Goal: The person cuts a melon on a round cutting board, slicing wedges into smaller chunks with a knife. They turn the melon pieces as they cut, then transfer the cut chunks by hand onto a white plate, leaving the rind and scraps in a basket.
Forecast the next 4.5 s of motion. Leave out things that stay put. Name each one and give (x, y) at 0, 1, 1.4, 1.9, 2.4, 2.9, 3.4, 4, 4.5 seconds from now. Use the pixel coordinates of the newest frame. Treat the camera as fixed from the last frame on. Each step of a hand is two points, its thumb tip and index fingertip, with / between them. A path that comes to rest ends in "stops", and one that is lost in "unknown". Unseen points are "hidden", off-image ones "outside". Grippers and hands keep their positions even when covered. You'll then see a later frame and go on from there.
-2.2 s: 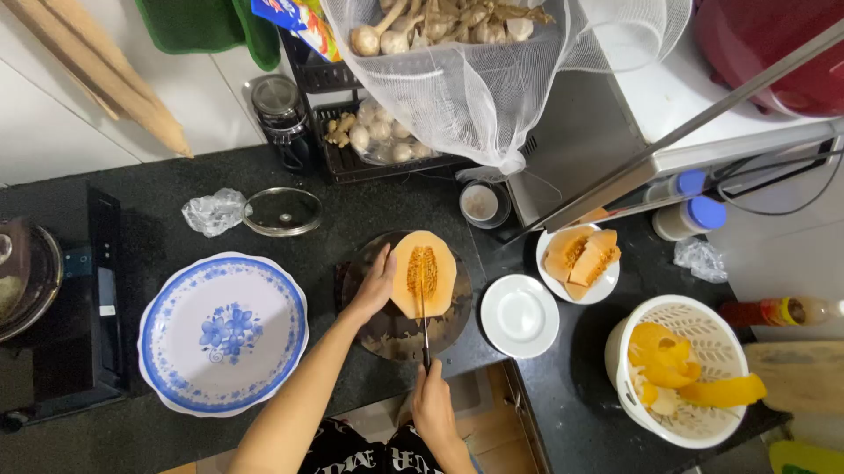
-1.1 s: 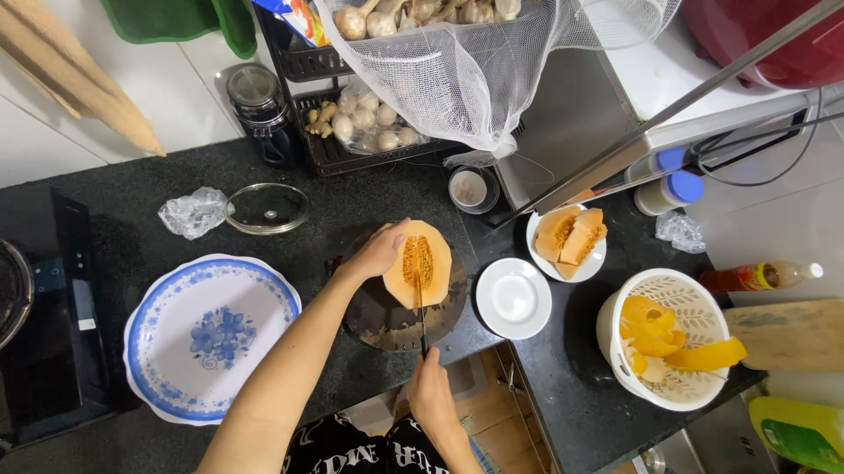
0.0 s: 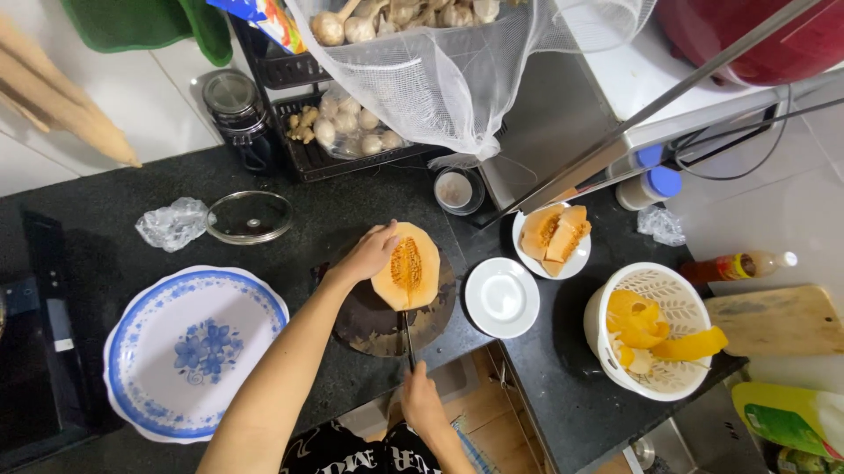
black-handled kitchen knife: (407, 336) (444, 208) (438, 261) (396, 312) (395, 305) (391, 307) stops
peeled melon half: (406, 266) (403, 269) (397, 282) (393, 278) (397, 280) (394, 279) (393, 284) hidden hidden
left hand: (395, 237)/(392, 219) (348, 272)/(352, 272) (366, 240)/(372, 245) (371, 244)/(372, 236) (371, 250)/(372, 239) (369, 252)/(369, 239) (367, 256)/(370, 240) (365, 254)/(371, 235) (354, 261)/(364, 237)
right hand: (407, 381)/(414, 373) (448, 242)/(442, 237) (432, 297)/(427, 291) (398, 350)/(402, 348) (389, 349)/(398, 344) (383, 356)/(391, 358) (373, 352)/(379, 359) (376, 342)/(383, 347) (375, 347)/(386, 352)

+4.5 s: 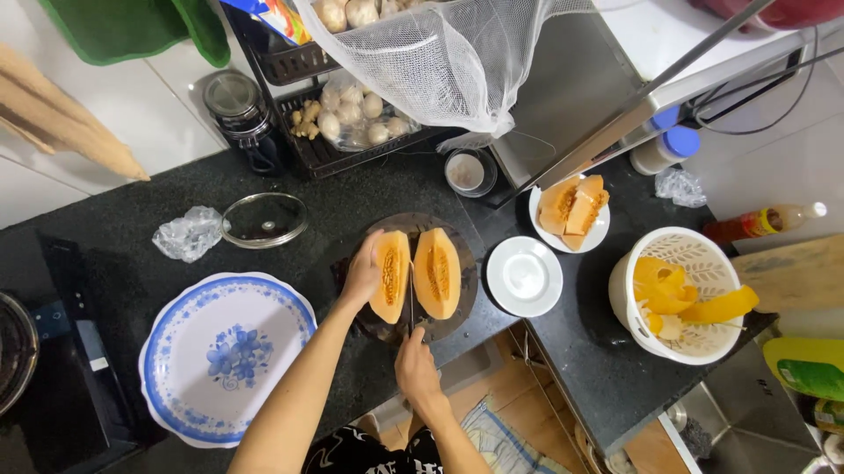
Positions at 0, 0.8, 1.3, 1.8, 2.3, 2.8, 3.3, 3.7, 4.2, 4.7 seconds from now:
black-handled kitchen knife: (411, 303) (411, 304) (477, 321) (494, 289) (565, 264) (560, 285) (440, 284) (448, 221) (460, 237) (459, 269)
orange melon wedge: (390, 275) (389, 277) (398, 282) (391, 268) (391, 268) (388, 255) (383, 281) (398, 264) (407, 263) (407, 268)
orange melon wedge: (437, 273) (437, 273) (437, 273) (445, 279) (524, 274) (530, 271) stops
left hand: (373, 255)/(380, 230) (373, 250)/(379, 234) (416, 242)/(412, 228) (451, 226)/(447, 232) (515, 235)/(502, 240) (427, 222)/(422, 218) (397, 224)/(394, 226) (357, 245)/(365, 245) (361, 256)/(366, 247) (367, 261)/(371, 251)
right hand: (402, 339)/(412, 343) (403, 337)/(411, 342) (471, 358)/(470, 353) (452, 306)/(461, 300) (540, 297)/(546, 291) (547, 315)/(546, 310) (416, 305)/(410, 306) (435, 261)/(434, 254) (461, 273)/(460, 280) (461, 303)/(460, 297)

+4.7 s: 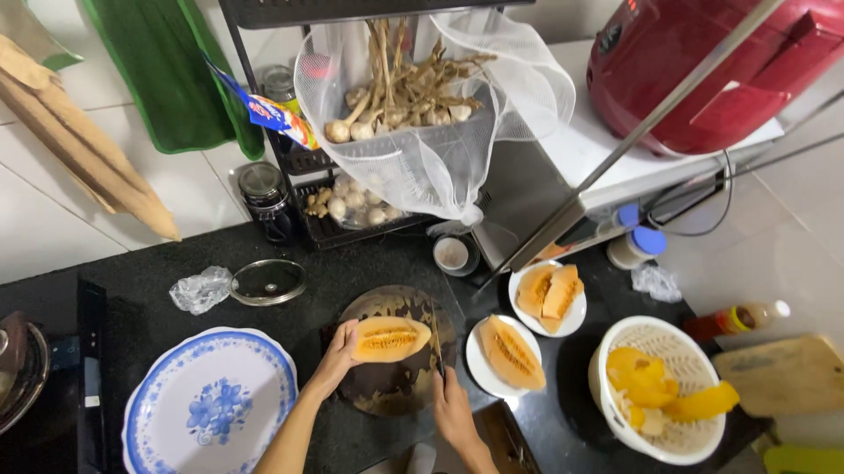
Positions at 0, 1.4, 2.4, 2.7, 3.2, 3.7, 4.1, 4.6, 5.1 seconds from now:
black-handled kitchen knife: (437, 342) (420, 346) (406, 352) (405, 359) (396, 344) (394, 348) (395, 347) (383, 343) (381, 353)
orange melon wedge: (390, 340) (384, 337) (380, 337) (380, 338) (377, 336) (374, 336) stops
right hand: (436, 376)/(436, 371) (417, 385)/(426, 385) (400, 385)/(411, 390) (399, 393)/(409, 402) (389, 376)/(399, 378) (391, 380)/(406, 375) (383, 382)/(391, 396) (374, 378)/(383, 388) (373, 383)/(382, 386)

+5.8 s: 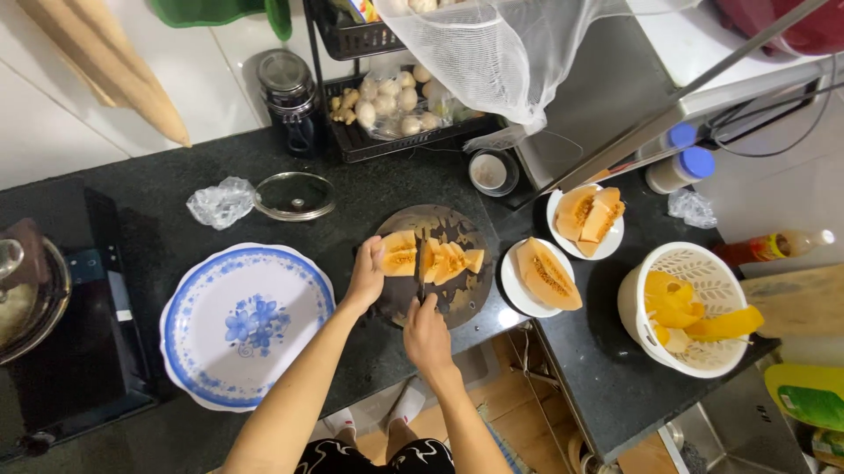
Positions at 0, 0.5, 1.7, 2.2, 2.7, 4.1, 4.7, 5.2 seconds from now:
black-handled kitchen knife: (422, 266) (407, 261) (396, 269) (392, 265) (393, 273) (384, 268) (386, 272) (385, 290)
orange melon wedge: (398, 253) (393, 254) (386, 253) (382, 255) (380, 257) stops
right hand: (412, 303)/(424, 309) (402, 304)/(412, 301) (389, 304)/(401, 309) (390, 303)/(398, 301) (389, 309)/(398, 309) (386, 298)/(393, 300) (386, 302)/(397, 300) (383, 325)/(393, 330)

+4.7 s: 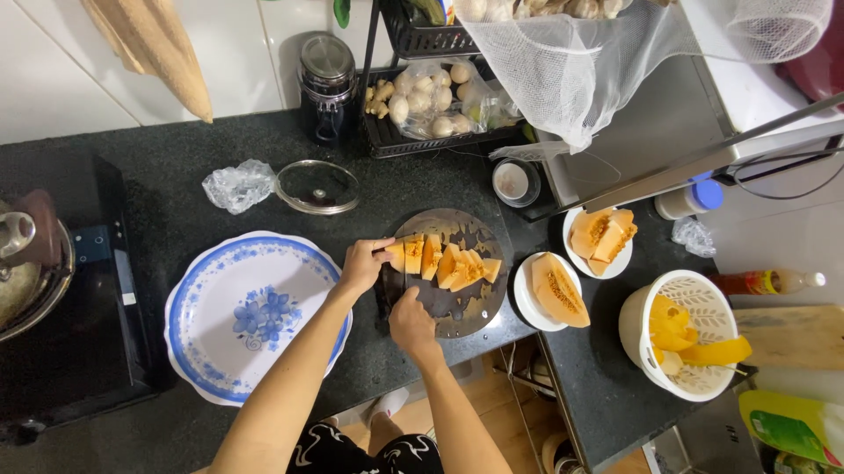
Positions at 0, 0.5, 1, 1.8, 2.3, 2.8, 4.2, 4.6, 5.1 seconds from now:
black-handled kitchen knife: (404, 271) (402, 289) (437, 302) (500, 253) (485, 234) (506, 233) (554, 283) (597, 313) (597, 309)
bunch of melon slices: (451, 265) (451, 265) (451, 265) (442, 266) (441, 264) (461, 250) stops
left hand: (391, 254)/(392, 239) (392, 254)/(392, 239) (401, 261)/(397, 245) (404, 267)/(407, 239) (442, 286)/(430, 236) (461, 262)/(459, 224) (435, 259)/(440, 210) (499, 287)/(498, 225) (555, 259)/(538, 266)
right hand: (401, 301)/(412, 300) (398, 325)/(407, 330) (440, 335)/(431, 346) (499, 275)/(503, 271) (456, 283)/(481, 269) (467, 263)/(494, 249) (529, 301)/(548, 293) (574, 327)/(588, 326) (575, 315)/(577, 325)

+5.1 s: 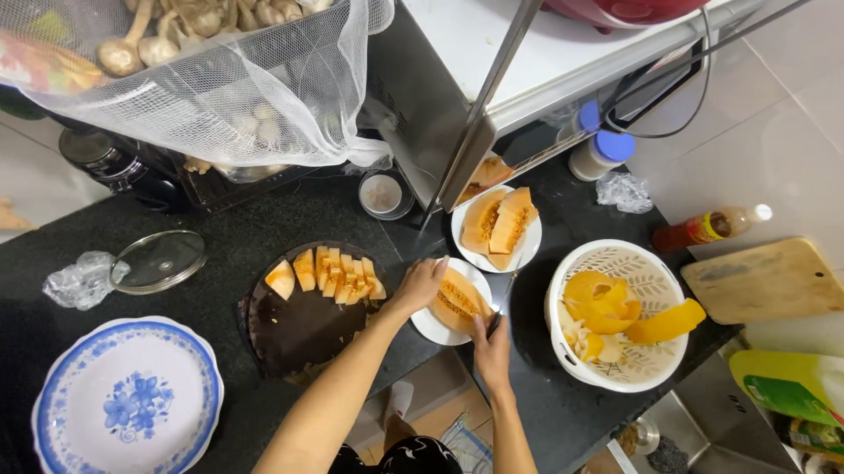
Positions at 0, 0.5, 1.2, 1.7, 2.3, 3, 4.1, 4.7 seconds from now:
black-handled kitchen knife: (502, 305) (369, 303) (334, 345) (307, 343) (315, 332) (321, 328) (302, 332) (316, 331)
orange melon wedge: (458, 300) (321, 347) (285, 338) (281, 338) (277, 340) (274, 335) (268, 342) (275, 338)
left hand: (445, 260)/(438, 269) (310, 367)/(289, 329) (268, 370)/(237, 324) (272, 377)/(233, 337) (268, 379)/(229, 344) (272, 370)/(232, 338) (273, 372)/(230, 338) (273, 362)/(231, 329)
right hand: (477, 318)/(485, 327) (359, 341)/(366, 338) (331, 368)/(346, 359) (323, 377)/(332, 356) (328, 364)/(340, 357) (331, 354)/(345, 355) (321, 372)/(329, 364) (325, 365)/(337, 362)

